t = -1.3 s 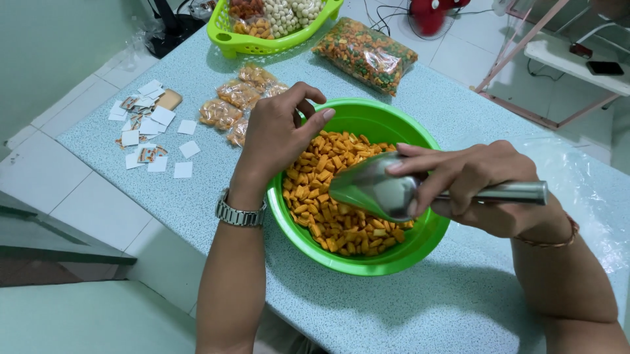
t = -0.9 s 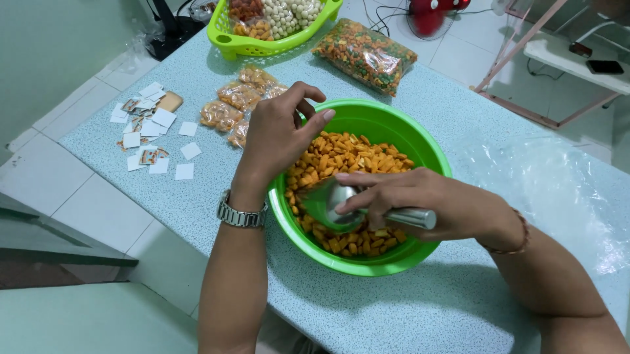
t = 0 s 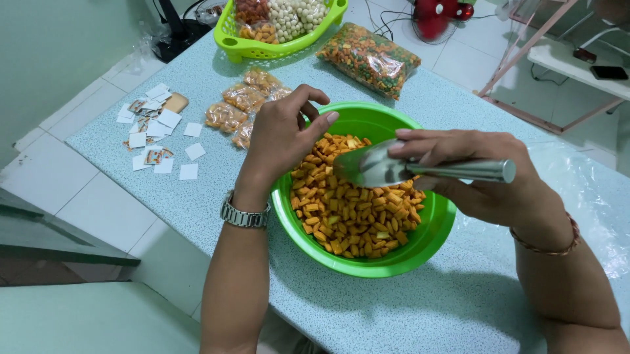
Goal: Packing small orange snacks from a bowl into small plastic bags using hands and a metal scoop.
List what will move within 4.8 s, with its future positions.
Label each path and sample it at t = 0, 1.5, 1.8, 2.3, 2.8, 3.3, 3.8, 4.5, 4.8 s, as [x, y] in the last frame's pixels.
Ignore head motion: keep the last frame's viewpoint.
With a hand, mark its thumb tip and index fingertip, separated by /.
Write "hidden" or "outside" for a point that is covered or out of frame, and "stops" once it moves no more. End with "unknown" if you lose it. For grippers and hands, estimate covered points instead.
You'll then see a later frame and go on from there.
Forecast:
metal scoop: [386, 165] [332, 152] [339, 149] [358, 146] stops
small clear plastic bag: hidden [490, 203] [485, 204] [455, 175] [381, 143] [369, 123] [374, 110] [379, 109] [401, 162]
left hand: [336, 115]/[328, 106] [302, 186]/[295, 179] [315, 199]/[307, 176] [405, 165]/[401, 123] [350, 128]/[338, 119] [338, 114]/[323, 96] [378, 145]/[376, 112] [403, 163]/[365, 73] [406, 185]/[397, 153]
right hand: [418, 187]/[424, 161] [481, 240]/[476, 202] [483, 229]/[481, 225] [488, 167]/[489, 122] [411, 159]/[393, 114] [402, 115]/[411, 130] [408, 139]/[410, 129] [392, 156]/[391, 145] [418, 152]/[414, 165]

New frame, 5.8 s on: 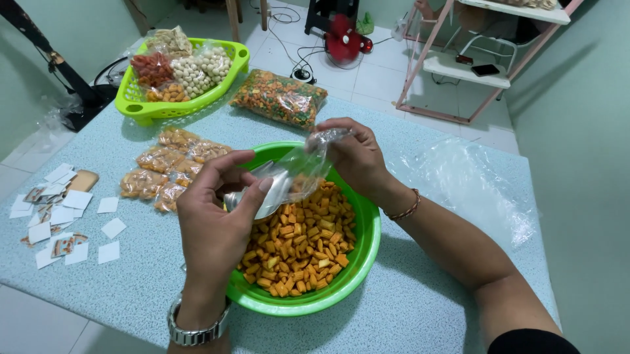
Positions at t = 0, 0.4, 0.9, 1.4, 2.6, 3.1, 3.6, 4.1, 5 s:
small clear plastic bag: [295, 172] [291, 159] [293, 157] [283, 162] [307, 189] [306, 192] [313, 198] [314, 204] [315, 204]
left hand: [269, 181]/[252, 154] [246, 168]/[244, 165] [245, 166]/[251, 166] [257, 174]/[252, 176] [314, 230]/[291, 200] [289, 200]/[268, 188] [264, 208]/[283, 201] [307, 219]/[318, 203] [306, 221]/[300, 209]
right hand: [334, 137]/[319, 129] [317, 160]/[309, 157] [330, 141]/[317, 138] [313, 149]/[307, 147] [307, 191]/[319, 176] [289, 222]/[305, 155] [306, 207]/[311, 149] [318, 238]/[284, 159] [316, 209]/[266, 170]

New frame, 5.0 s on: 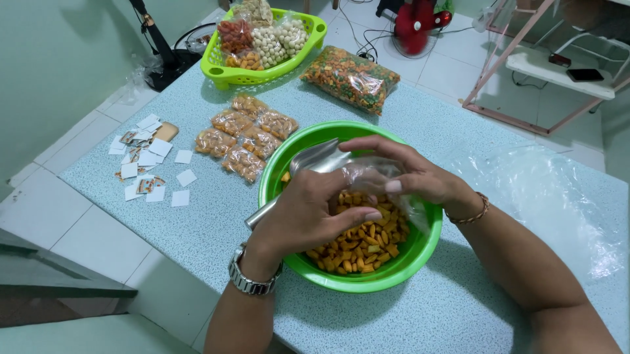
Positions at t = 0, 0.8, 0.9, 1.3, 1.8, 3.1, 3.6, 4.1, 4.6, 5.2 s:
small clear plastic bag: [384, 187] [379, 176] [381, 174] [384, 187] [384, 192] [371, 186] [369, 185] [378, 196] [360, 185] [381, 178]
left hand: [376, 202]/[369, 189] [373, 204]/[378, 156] [374, 199]/[382, 147] [377, 197]/[385, 183] [377, 186]/[363, 218] [378, 205]/[373, 183] [375, 216]/[397, 190] [371, 213]/[377, 214] [374, 202]/[363, 192] [370, 202]/[361, 201]
right hand: [384, 191]/[336, 146] [399, 204]/[332, 126] [404, 211]/[337, 134] [404, 211]/[328, 135] [393, 211]/[328, 148] [379, 212]/[329, 143] [386, 205]/[336, 143] [374, 218]/[338, 172] [358, 230]/[340, 121] [382, 213]/[357, 121]

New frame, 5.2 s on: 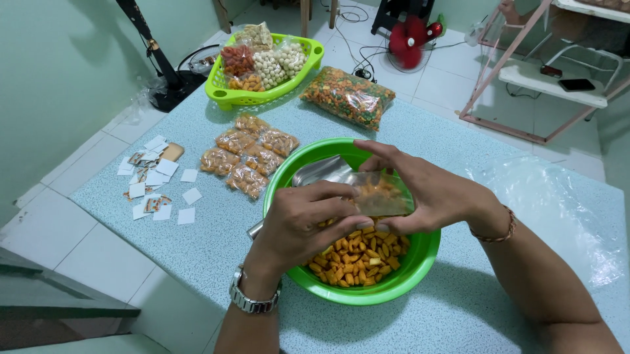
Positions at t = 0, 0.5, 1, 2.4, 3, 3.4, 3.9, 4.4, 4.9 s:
metal scoop: [317, 174] [317, 174] [338, 187] [325, 209] [328, 210] [325, 215] [319, 220] [323, 214] [320, 211]
small clear plastic bag: [379, 195] [382, 153] [367, 149] [352, 168] [350, 168] [347, 170] [352, 163] [349, 165] [361, 166]
left hand: [369, 218]/[360, 217] [326, 210]/[295, 158] [315, 227]/[301, 179] [316, 241]/[301, 191] [319, 240]/[300, 184] [319, 242]/[296, 193] [315, 247]/[291, 199] [319, 243]/[299, 189] [369, 199]/[381, 163]
right hand: [381, 228]/[354, 140] [375, 165]/[382, 101] [368, 163]/[382, 100] [371, 176]/[363, 121] [370, 179]/[360, 124] [370, 180]/[357, 129] [365, 173]/[362, 123] [358, 179]/[356, 131] [372, 173]/[355, 131]

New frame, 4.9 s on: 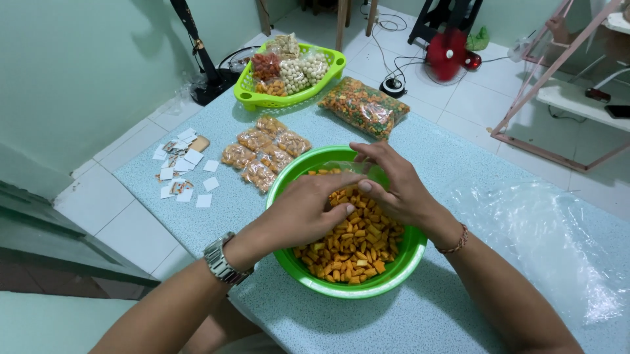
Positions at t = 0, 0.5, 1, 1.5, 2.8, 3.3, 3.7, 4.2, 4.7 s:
metal scoop: [302, 209] [300, 208] [298, 206] [316, 208] [291, 196] [290, 207] [294, 213] [306, 204] [308, 199]
small clear plastic bag: [349, 174] [358, 191] [368, 175] [378, 179] [379, 179] [362, 195] [357, 211] [357, 203] [353, 200]
scoopful of orange snacks: hidden hidden [323, 200] [333, 202] [317, 191] [316, 205] [317, 214] [329, 203] [334, 202]
left hand: [349, 203]/[366, 173] [354, 195]/[374, 204] [313, 214]/[297, 182] [316, 238]/[295, 200] [277, 235]/[279, 168] [275, 244]/[281, 181] [282, 253]/[289, 186] [292, 241]/[303, 182] [292, 232]/[301, 171]
right hand: [359, 181]/[351, 142] [350, 233]/[343, 145] [371, 199]/[361, 139] [385, 200]/[365, 144] [383, 196]/[365, 151] [375, 211]/[349, 166] [363, 225]/[338, 178] [355, 223]/[336, 178] [353, 220]/[335, 177]

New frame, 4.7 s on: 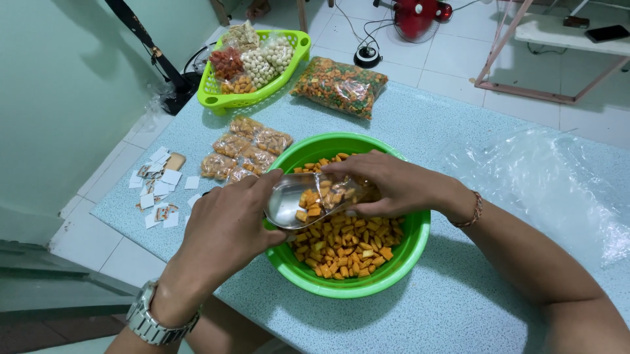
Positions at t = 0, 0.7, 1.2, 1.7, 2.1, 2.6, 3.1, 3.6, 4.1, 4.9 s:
metal scoop: [296, 201] [297, 204] [295, 205] [298, 193] [298, 193] [302, 196] [297, 183] [299, 181] [295, 172] [314, 190]
small clear plastic bag: [345, 191] [345, 188] [344, 189] [349, 183] [353, 181] [355, 185] [356, 175] [360, 176] [360, 174] [363, 171]
scoopful of orange snacks: [325, 198] [325, 196] [327, 197] [336, 192] [340, 189] [341, 195] [345, 184] [355, 182] [360, 180] [361, 177]
left hand: [287, 239]/[282, 172] [287, 247]/[285, 184] [286, 244]/[281, 180] [280, 231]/[281, 158] [277, 227]/[282, 158] [280, 231]/[290, 165] [269, 203]/[288, 147] [266, 197]/[291, 149] [254, 192]/[278, 143] [328, 217]/[304, 164]
right hand: [350, 212]/[321, 171] [353, 197]/[323, 173] [349, 207]/[322, 171] [351, 208]/[321, 163] [350, 209]/[325, 159] [351, 208]/[325, 158] [348, 202]/[324, 150] [349, 201]/[326, 147] [350, 194]/[329, 140] [353, 190]/[340, 126]

